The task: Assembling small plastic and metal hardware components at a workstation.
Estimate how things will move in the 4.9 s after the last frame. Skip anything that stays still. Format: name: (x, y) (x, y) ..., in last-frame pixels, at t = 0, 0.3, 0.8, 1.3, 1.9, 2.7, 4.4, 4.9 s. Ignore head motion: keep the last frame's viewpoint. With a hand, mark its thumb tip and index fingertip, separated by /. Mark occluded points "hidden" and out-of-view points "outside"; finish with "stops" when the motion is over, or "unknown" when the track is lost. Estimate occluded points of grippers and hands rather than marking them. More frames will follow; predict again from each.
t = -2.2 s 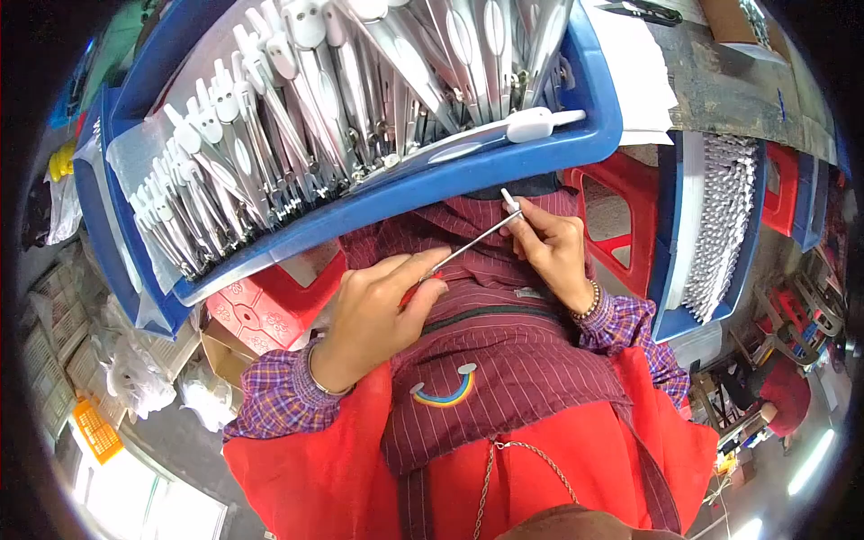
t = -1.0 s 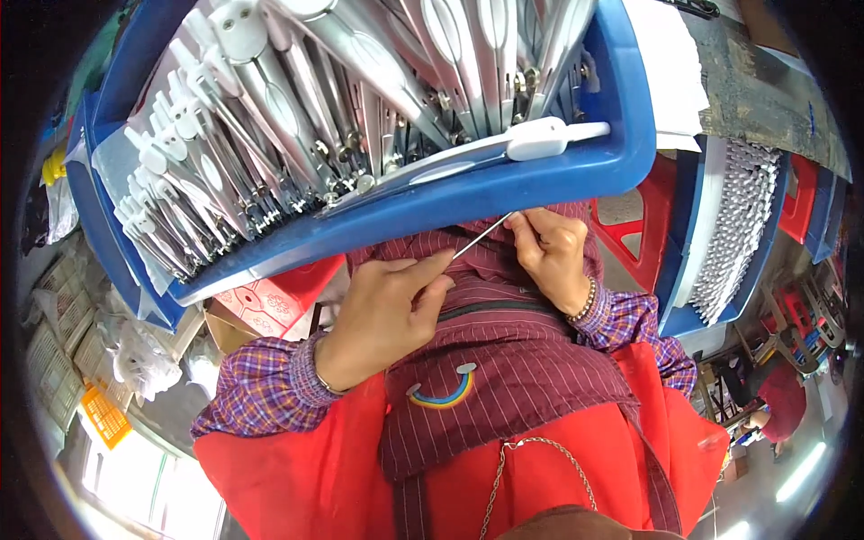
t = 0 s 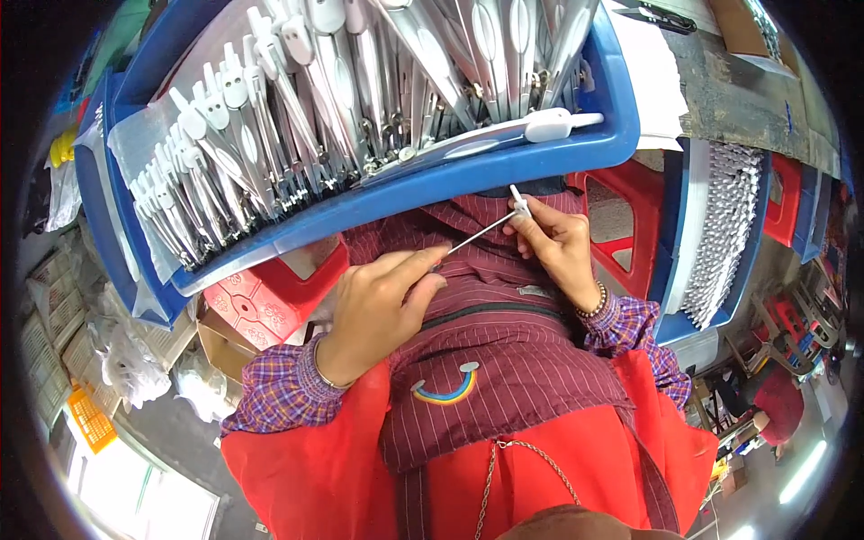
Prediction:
red-handled screwdriver: (451, 251) (450, 256) (450, 260) (454, 251) (511, 223) (481, 200) (486, 212) (473, 239)
silver drawing compass with white head: (522, 213) (521, 217) (519, 216) (516, 215) (548, 230) (524, 228) hidden hidden
left hand: (436, 282)/(442, 249) (444, 281)/(448, 253) (436, 280)/(436, 260) (444, 274)/(447, 252) (506, 257)/(505, 226) (490, 249)/(486, 216) (484, 246)/(481, 221) (494, 250)/(495, 226)
right hand: (517, 219)/(508, 203) (515, 221)/(511, 202) (512, 222)/(514, 203) (514, 216)/(512, 197) (544, 236)/(537, 219) (518, 247)/(510, 229) (726, 261)/(733, 251) (739, 226)/(739, 213)

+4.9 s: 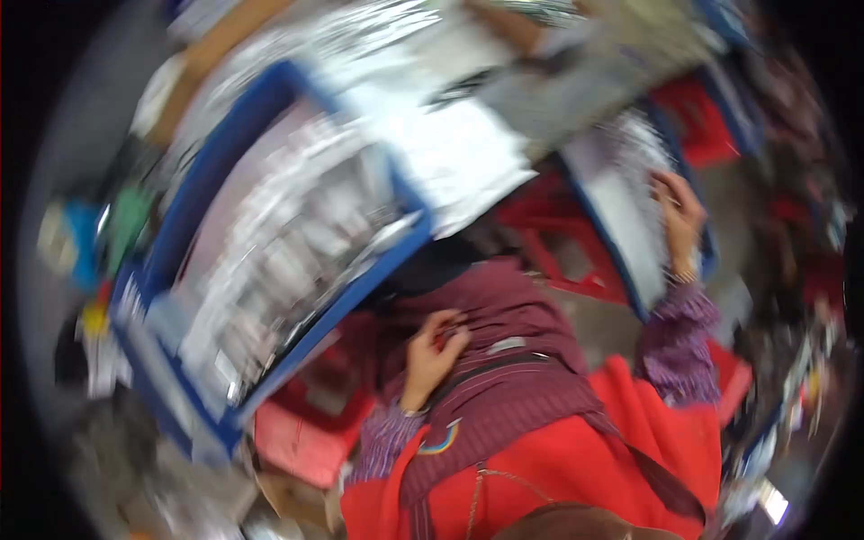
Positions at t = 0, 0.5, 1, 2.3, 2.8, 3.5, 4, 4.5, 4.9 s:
red-handled screwdriver: (445, 331) (449, 298) (452, 298) (475, 292) (461, 292) (444, 330) (440, 345) (438, 348) (432, 353)
silver drawing compass with white head: (371, 247) (371, 247) (371, 247) (389, 257) (474, 217) (501, 278) (492, 290) (490, 290) (479, 297)
left hand: (465, 333)/(459, 314) (461, 325)/(456, 313) (464, 324)/(460, 312) (482, 318)/(478, 305) (473, 322)/(464, 303) (447, 352)/(440, 329) (440, 367)/(433, 341) (438, 368)/(433, 345) (421, 365)/(428, 350)
right hand: (663, 188)/(657, 177) (681, 219)/(664, 225) (677, 217)/(667, 223) (418, 234)/(405, 225) (532, 212)/(540, 179) (499, 284)/(486, 275) (483, 294)/(476, 286) (483, 295)/(474, 287) (480, 304)/(476, 287)

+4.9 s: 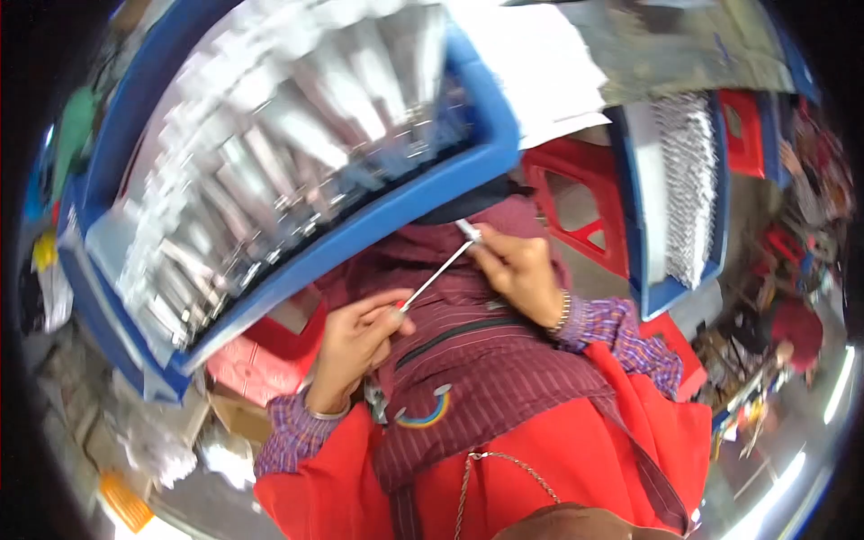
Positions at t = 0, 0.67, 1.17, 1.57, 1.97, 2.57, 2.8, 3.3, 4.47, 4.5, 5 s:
red-handled screwdriver: (412, 300) (411, 306) (415, 302) (414, 303) (417, 308) (405, 298) (417, 302) (428, 315) (447, 305) (449, 304) (418, 293)
silver drawing compass with white head: (475, 239) (464, 247) (477, 236) (475, 238) (474, 245) (451, 233) (624, 165) (625, 118) hidden hidden hidden
silver drawing compass with white head: (427, 61) (427, 61) (427, 61) (427, 61) (427, 61) (427, 61) (427, 61) (427, 61) (432, 42) (437, 39) (563, 176)
left hand: (398, 315)/(407, 294) (401, 323)/(406, 304) (405, 321)/(414, 296) (404, 319)/(416, 300) (409, 321)/(423, 308) (395, 312)/(406, 289) (401, 324)/(412, 301) (421, 330)/(428, 308) (445, 320)/(445, 297) (444, 319)/(445, 296) (411, 316)/(412, 290)
right hand: (475, 249)/(475, 228) (466, 258)/(464, 238) (472, 251)/(471, 231) (471, 251)/(471, 230) (468, 252)/(466, 233) (474, 244)/(470, 230) (640, 162)/(631, 141) (627, 104)/(624, 98) outside outside (599, 177)/(572, 182)

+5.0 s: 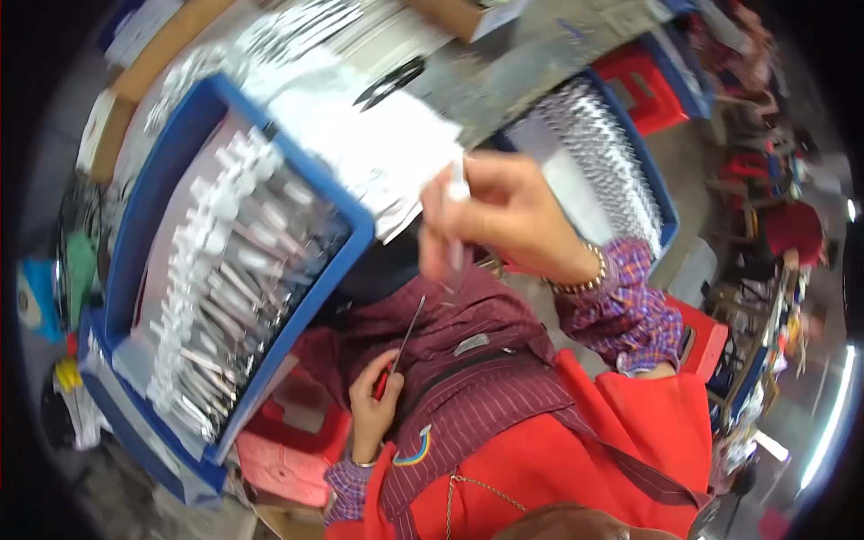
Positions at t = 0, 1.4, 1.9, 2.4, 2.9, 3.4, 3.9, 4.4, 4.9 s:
red-handled screwdriver: (398, 355) (399, 371) (393, 360) (396, 365) (398, 366) (396, 354) (413, 353) (427, 360) (431, 356)
silver drawing compass with white head: (456, 223) (438, 302) (436, 299) (436, 297) (433, 301) (428, 299) (538, 187) (551, 143) hidden
left hand: (397, 375)/(393, 354) (393, 381)/(401, 363) (395, 377)/(390, 360) (396, 379)/(395, 361) (395, 379)/(403, 360) (395, 377)/(391, 355) (406, 381)/(404, 357) (424, 385)/(421, 362) (435, 374)/(429, 353)
right hand: (435, 218)/(428, 229) (434, 308)/(429, 301) (433, 307)/(430, 300) (432, 304)/(427, 299) (432, 308)/(426, 301) (427, 308)/(430, 304) (530, 188)/(519, 174) (551, 134)/(547, 135) (555, 138)/(556, 141)

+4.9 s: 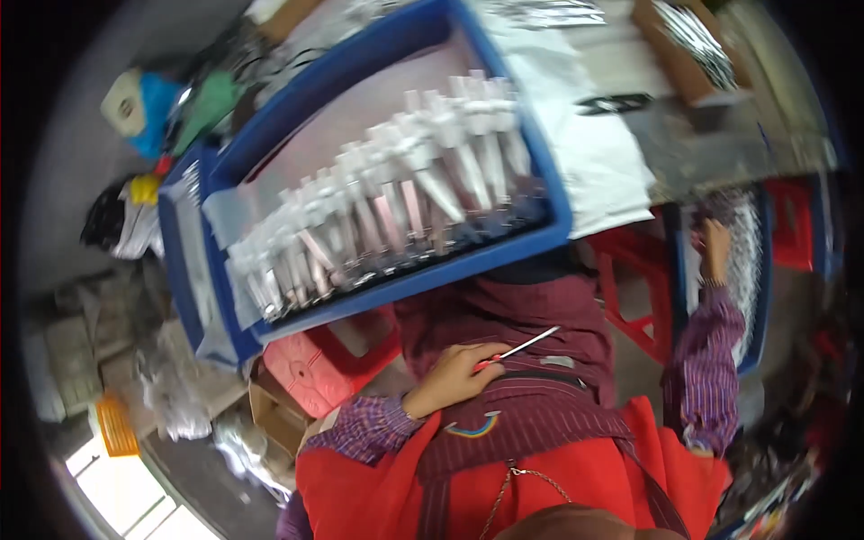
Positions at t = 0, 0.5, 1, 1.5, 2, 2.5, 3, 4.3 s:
red-handled screwdriver: (509, 352) (510, 348) (509, 345) (490, 327) (471, 336) (480, 338) stops
silver drawing compass with white head: (514, 144) (547, 119) (595, 142) (573, 239) (521, 297) (554, 306) (551, 309) (547, 302)
left hand: (504, 369)/(509, 348) (504, 365)/(504, 345) (500, 366)/(503, 343) (480, 352)/(485, 328) (463, 349)/(467, 327) (471, 354)/(476, 335) (466, 341)/(483, 339) (466, 341)/(484, 335)
right hand: (704, 222)/(703, 224) (514, 133)/(525, 85) (569, 137)/(568, 116) (621, 218)/(594, 202) (532, 301)/(526, 284) (538, 304)/(538, 282) stops

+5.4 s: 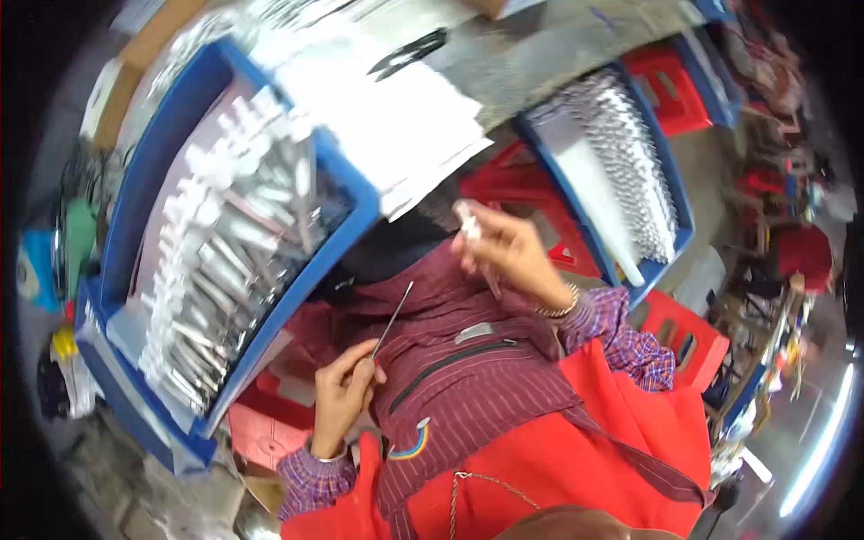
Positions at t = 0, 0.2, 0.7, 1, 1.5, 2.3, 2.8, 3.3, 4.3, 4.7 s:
red-handled screwdriver: (378, 346) (410, 350) (408, 359) (412, 358) (421, 342) (421, 340) (391, 338) (394, 347) stops
silver drawing compass with white head: (477, 247) (587, 176) (563, 127) hidden hidden hidden hidden hidden hidden hidden
silver drawing compass with white head: (304, 169) (304, 169) (304, 169) (304, 169) (304, 169) (297, 186) (461, 272) (454, 283) (439, 282) (440, 279)
left hand: (369, 362)/(376, 343) (399, 365)/(406, 347) (402, 372)/(408, 354) (405, 369)/(411, 352) (427, 366)/(418, 347) (425, 365)/(415, 343) (394, 365)/(385, 338) (394, 366)/(390, 343) (384, 360)/(385, 340) (387, 364)/(386, 345)
right hand: (470, 246)/(457, 207) (586, 160)/(575, 145) (560, 111)/(554, 111) (561, 104)/(558, 107) (573, 107)/(563, 104) (297, 127)/(297, 98) (441, 264)/(426, 262) (437, 284)/(428, 272) stops

